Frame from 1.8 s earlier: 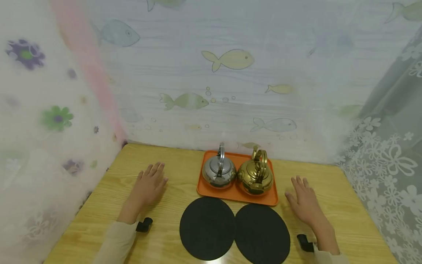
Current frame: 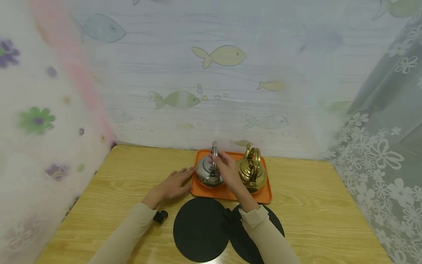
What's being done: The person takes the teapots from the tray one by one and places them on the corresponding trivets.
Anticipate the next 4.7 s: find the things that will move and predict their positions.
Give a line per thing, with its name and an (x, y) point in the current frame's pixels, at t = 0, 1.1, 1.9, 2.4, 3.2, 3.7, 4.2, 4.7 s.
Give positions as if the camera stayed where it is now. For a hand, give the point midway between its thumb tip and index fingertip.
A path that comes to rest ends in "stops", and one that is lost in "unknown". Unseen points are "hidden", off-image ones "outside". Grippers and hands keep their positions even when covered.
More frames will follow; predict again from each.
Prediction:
silver teapot: (210, 170) (210, 170) (210, 170) (211, 169) (216, 187) (215, 206) (207, 220) (200, 221)
right hand: (210, 153) (211, 154) (213, 154) (217, 154) (223, 172) (221, 193) (213, 208) (206, 215)

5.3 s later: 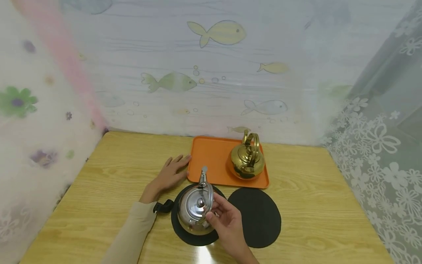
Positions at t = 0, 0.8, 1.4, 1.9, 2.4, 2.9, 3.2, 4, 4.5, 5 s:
right hand: (205, 202) (207, 202) (204, 205) (210, 207) (225, 202) (256, 164) (257, 152) (254, 144) stops

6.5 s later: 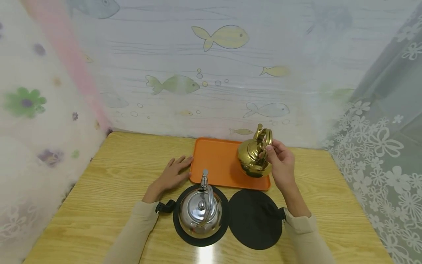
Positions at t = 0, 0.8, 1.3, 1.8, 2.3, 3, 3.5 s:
gold teapot: (255, 155) (258, 172) (260, 196) (258, 208) (260, 212) stops
right hand: (263, 143) (270, 166) (272, 191) (272, 203) (274, 209) (272, 207) (270, 206)

